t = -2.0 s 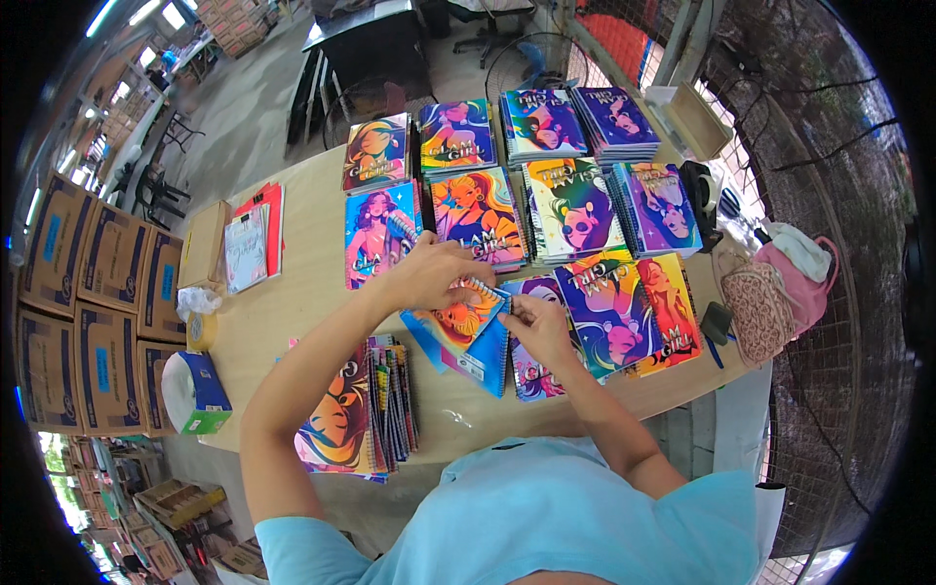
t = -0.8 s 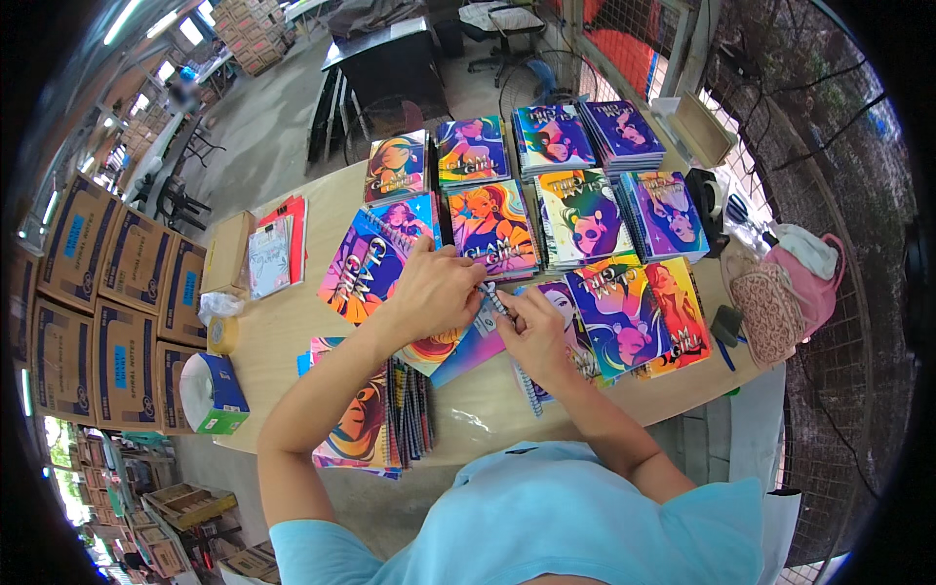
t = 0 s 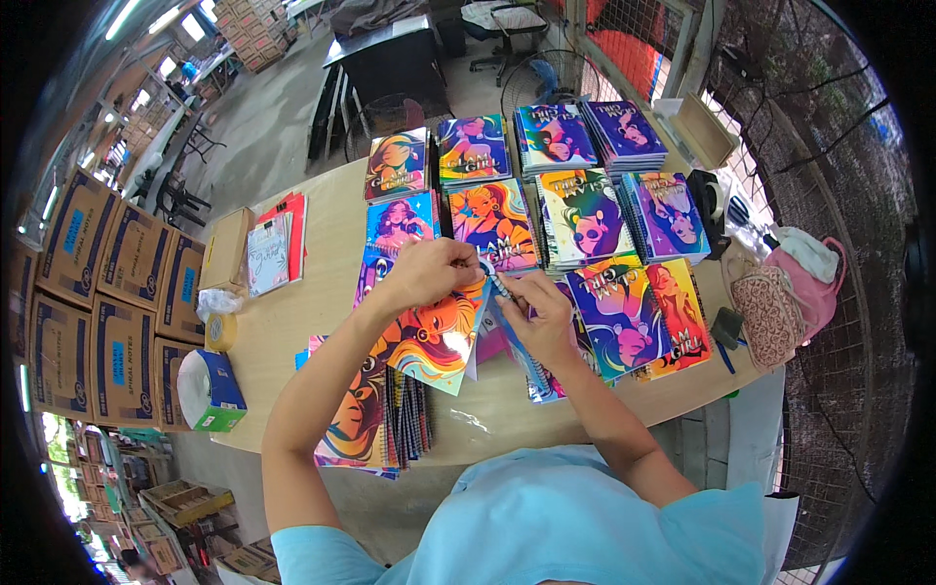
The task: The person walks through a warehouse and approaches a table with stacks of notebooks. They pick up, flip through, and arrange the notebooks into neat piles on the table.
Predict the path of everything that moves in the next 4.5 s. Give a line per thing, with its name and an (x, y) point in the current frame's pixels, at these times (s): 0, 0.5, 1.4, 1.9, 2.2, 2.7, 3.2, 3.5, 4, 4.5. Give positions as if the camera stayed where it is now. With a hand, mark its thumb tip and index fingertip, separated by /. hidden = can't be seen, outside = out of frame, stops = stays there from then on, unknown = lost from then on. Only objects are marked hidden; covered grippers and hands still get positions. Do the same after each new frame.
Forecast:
orange ponytail girl notebook with blue back: (420, 319) (429, 311) (387, 274) (411, 256) (417, 264) (515, 294) (522, 288) (514, 285) (467, 276) (292, 332)
orange ponytail girl notebook with blue back: (524, 339) (519, 345) (521, 329) (542, 328) (553, 327) (606, 341) (610, 337) (605, 337) (641, 313) (499, 221)
left hand: (479, 276)/(468, 279) (478, 272)/(473, 270) (483, 259)/(481, 247) (470, 275)/(480, 266) (489, 274)/(491, 258) (565, 283)/(564, 274) (564, 280)/(567, 270) (562, 279)/(561, 268) (541, 269)/(541, 256) (201, 301)/(190, 264)
right hand: (504, 301)/(502, 279) (510, 289)/(505, 273) (503, 287)/(508, 266) (517, 292)/(503, 275) (533, 282)/(516, 259) (588, 285)/(588, 278) (587, 278)/(591, 262) (587, 292)/(589, 274) (588, 293)/(576, 281) (525, 160)/(528, 157)

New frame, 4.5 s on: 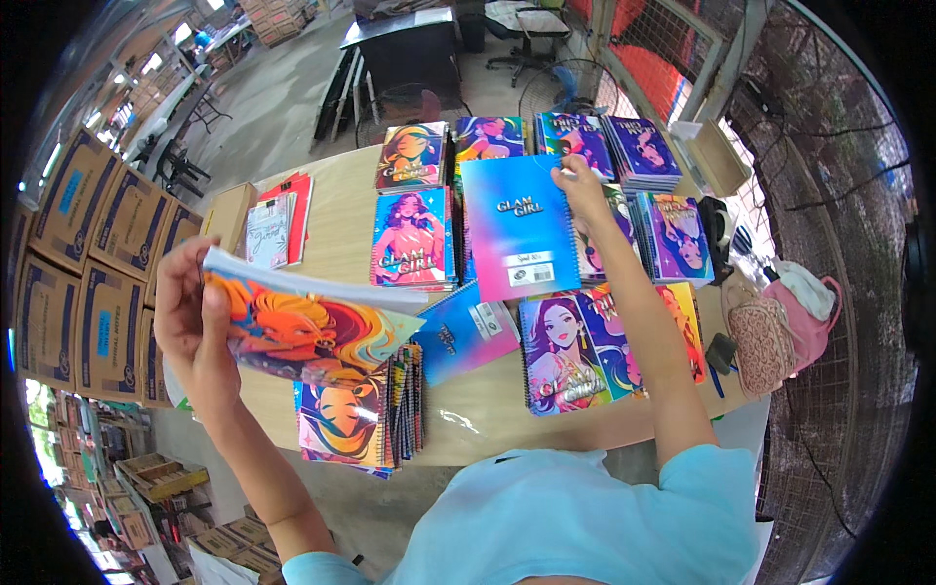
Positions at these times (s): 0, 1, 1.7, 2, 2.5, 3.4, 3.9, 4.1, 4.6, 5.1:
orange ponytail girl notebook with blue back: (310, 325) (396, 316) (478, 394) (507, 367) (339, 372) (328, 403) (319, 407) (327, 397) (343, 384) (340, 389)
orange ponytail girl notebook with blue back: (519, 227) (496, 236) stops
orange ponytail girl notebook with blue back: (462, 332) (462, 332) (462, 332) (462, 332) (462, 332) (470, 339) (479, 302) (509, 235) (517, 320) (558, 330)
left hand: (212, 281)/(202, 238) (344, 281)/(336, 248) (465, 326)/(465, 303) (499, 369)/(443, 311) (317, 414)/(298, 380) (286, 416)/(279, 397) (291, 425)/(262, 367) (299, 420)/(251, 355) (312, 399)/(291, 356) (309, 401)/(287, 355)
right hand: (551, 170)/(554, 167) (519, 251)/(506, 183) (514, 347)/(516, 328) (546, 347)/(548, 324) (442, 412)/(434, 391) (461, 312)/(453, 296) (485, 285)/(482, 263) (547, 262)/(550, 229) (551, 343)/(535, 340) (602, 347)/(593, 325)

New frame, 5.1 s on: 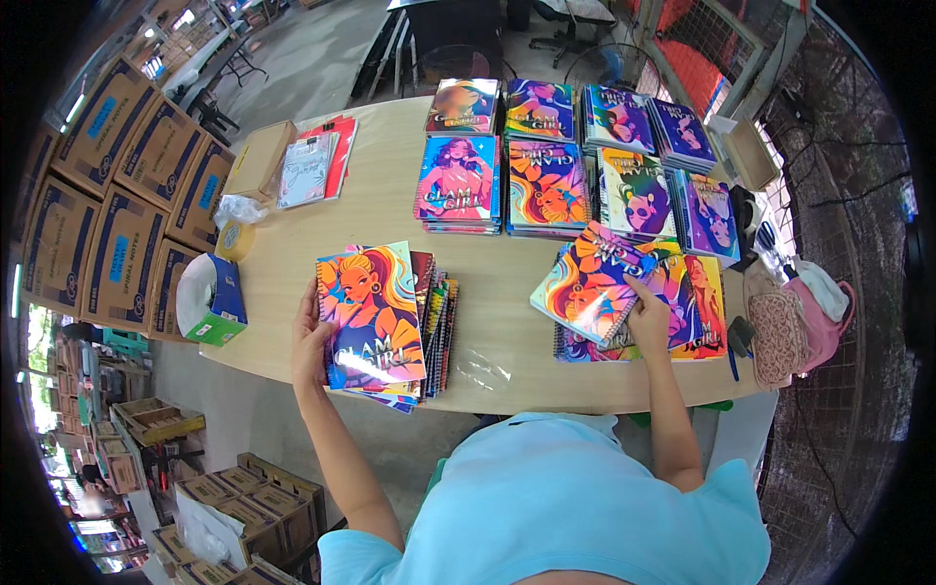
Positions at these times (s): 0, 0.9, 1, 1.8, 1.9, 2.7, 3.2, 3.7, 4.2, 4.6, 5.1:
orange ponytail girl notebook with blue back: (370, 316) (372, 320) (371, 321) (167, 418) (174, 429) (219, 399) hidden hidden hidden hidden hidden
orange ponytail girl notebook with blue back: (592, 282) (543, 185) stops
purple and yellow rainbow notebook: (673, 292) (673, 292) (673, 292) (673, 292) (673, 292) (664, 299) (378, 325) (369, 338) (372, 331) stops
white notebook with green-haired girl: (636, 193) (636, 193) (636, 193) (636, 193) (636, 193) (636, 193) (636, 193) (636, 193) (636, 193) (630, 193) (362, 282)
blue notebook with pink-faced girl: (619, 118) (619, 118) (619, 118) (619, 118) (619, 118) (619, 118) (619, 118) (619, 118) (619, 118) (605, 122) (576, 146)
left hand: (336, 325)/(318, 277) (339, 332)/(318, 284) (339, 333)/(317, 286) (183, 377)/(180, 333) (180, 395)/(177, 347) (227, 374)/(224, 313) (312, 304)/(315, 283) (333, 323)/(303, 286) (657, 238)/(673, 220) (663, 203)/(674, 203) (319, 249)/(320, 237)
right hand: (632, 305)/(625, 281) (508, 199)/(501, 183) (507, 202)/(504, 182) (582, 333)/(579, 324) (575, 348)/(573, 340) (684, 285)/(694, 255) (414, 312)/(447, 264) (392, 332)/(436, 277) (658, 162)/(664, 158) (620, 126)/(643, 111) (614, 155)/(645, 110)

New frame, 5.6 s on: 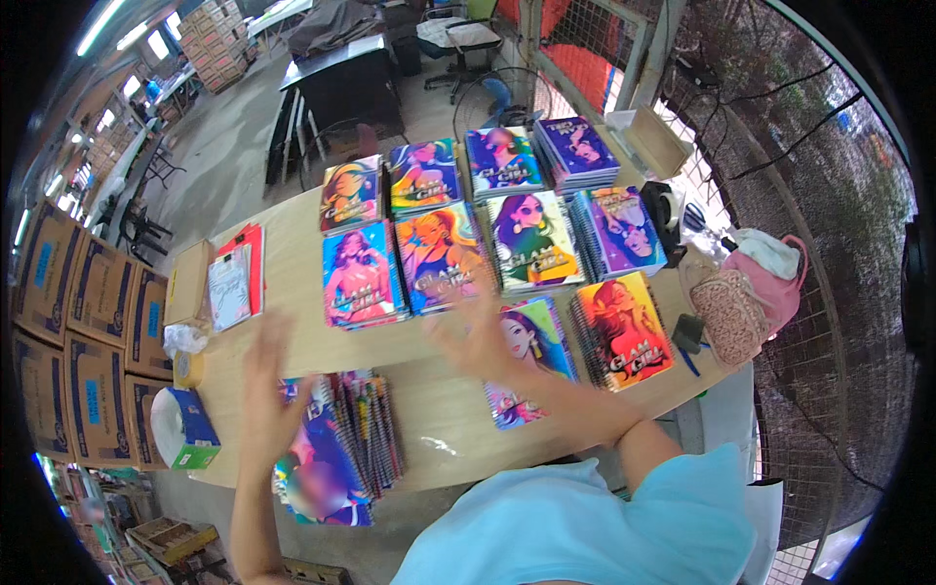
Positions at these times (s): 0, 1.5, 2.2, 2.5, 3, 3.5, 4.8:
lilac notebook with blue-haired girl: (622, 231) (273, 449) hidden hidden hidden hidden hidden
dark purple notebook with pink girl: (576, 146) (303, 462) (285, 487) (285, 487) hidden hidden hidden
green and blue notebook with purple-haired girl: (529, 358) (529, 358) (529, 358) (512, 366) (285, 473) hidden hidden
red and yellow notebook: (626, 331) (626, 331) (626, 331) (618, 324) (370, 372) (299, 452) hidden
notebook with orange face and rainbow hair: (351, 193) (351, 193) (351, 193) (351, 193) (351, 193) (351, 193) (284, 458)
left hand: (319, 389)/(294, 337) (263, 459)/(252, 440) (274, 567)/(251, 533) (492, 390)/(462, 376) (258, 475)/(252, 461) (225, 381)/(214, 362) (259, 449)/(255, 424)
right hand: (432, 320)/(433, 278) (343, 425)/(342, 381) (384, 385)/(393, 359) (588, 345)/(611, 308) (467, 389)/(425, 383) (331, 307)/(314, 297) (322, 415)/(334, 371)

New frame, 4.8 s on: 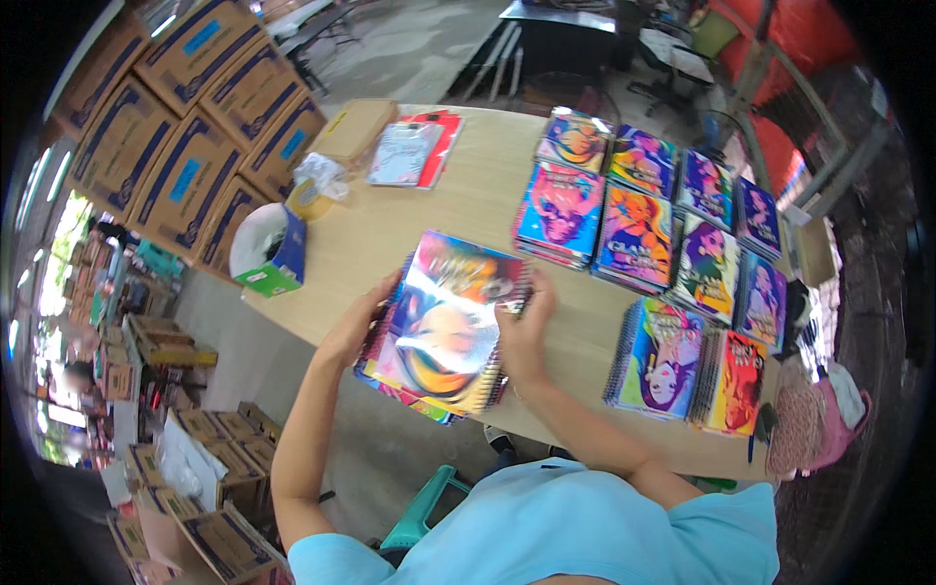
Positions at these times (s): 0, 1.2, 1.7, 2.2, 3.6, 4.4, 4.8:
orange ponytail girl notebook with blue back: (638, 235) (588, 138) hidden hidden hidden hidden hidden
notebook with orange face and rainbow hair: (446, 319) (502, 260) hidden hidden hidden hidden hidden
purple and yellow rainbow notebook: (642, 161) (654, 153) (442, 327) (479, 319) hidden hidden hidden
blue notebook with pink-faced girl: (706, 189) (706, 189) (706, 189) (706, 189) (448, 329) (528, 324) (528, 324)
lilac notebook with blue-haired girl: (762, 300) (762, 300) (762, 300) (762, 300) (762, 300) (762, 300) (763, 259)
left hand: (395, 301)/(396, 277) (563, 143)/(549, 107) (372, 273)/(395, 274) (697, 365)/(693, 329) (341, 339)/(368, 308) (747, 306)/(740, 287) (756, 277)/(748, 262)
right hand: (500, 302)/(538, 271) (669, 148)/(664, 133) (501, 295)/(532, 267) (725, 229)/(727, 212) (498, 308)/(551, 281) (782, 261)/(785, 237) (744, 217)/(734, 207)

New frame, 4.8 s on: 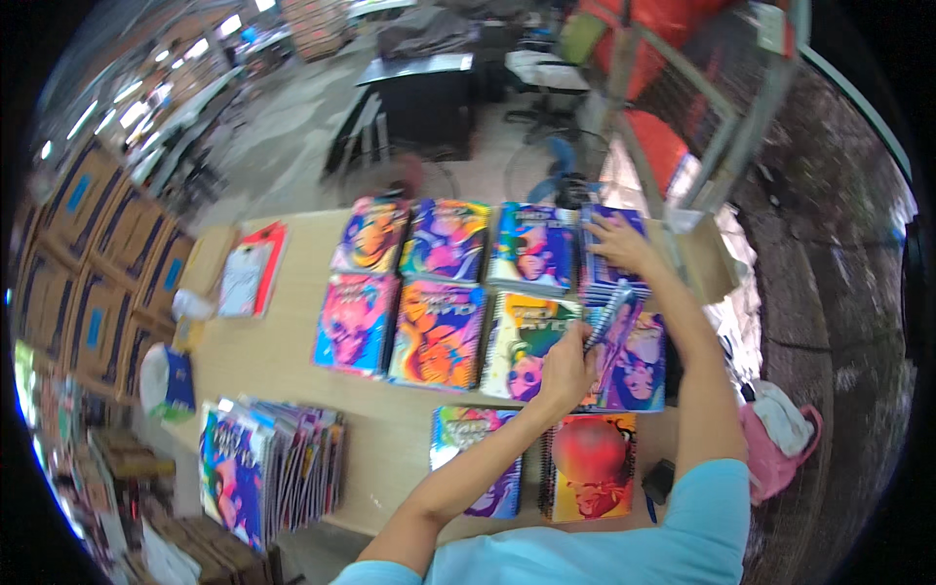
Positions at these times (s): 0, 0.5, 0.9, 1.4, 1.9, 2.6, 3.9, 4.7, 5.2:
lilac notebook with blue-haired girl: (611, 333) (219, 458) hidden hidden hidden hidden hidden hidden hidden
dark purple notebook with pink girl: (614, 246) (375, 351) (236, 450) (236, 450) (236, 450) hidden hidden hidden hidden
green and blue notebook with purple-haired girl: (475, 461) (475, 461) (475, 461) (475, 461) (489, 457) (220, 448) hidden hidden hidden
red and yellow notebook: (592, 465) (592, 465) (592, 465) (609, 457) (610, 452) (341, 492) (251, 439) hidden hidden
sky blue notebook with pink girl: (355, 322) (355, 322) (355, 322) (355, 322) (355, 322) (355, 322) (350, 310) (205, 496) hidden
notebook with orange face and rainbow hair: (371, 235) (371, 235) (371, 235) (371, 235) (371, 235) hidden (388, 225) (240, 421) (218, 435)
left hand: (605, 355)/(594, 338) (194, 440)/(190, 412) (158, 446)/(174, 417) (508, 475)/(535, 472) (511, 460)/(543, 457) (178, 426)/(181, 404) (374, 314)/(383, 312) (168, 394)/(183, 372) (476, 346)/(498, 327)
right hand: (619, 259)/(603, 250) (445, 323)/(466, 267) (272, 442)/(313, 415) (628, 460)/(653, 452) (620, 457)/(647, 445) (380, 535)/(421, 467) (414, 218)/(429, 201) (251, 458)/(251, 410) (490, 249)/(510, 229)

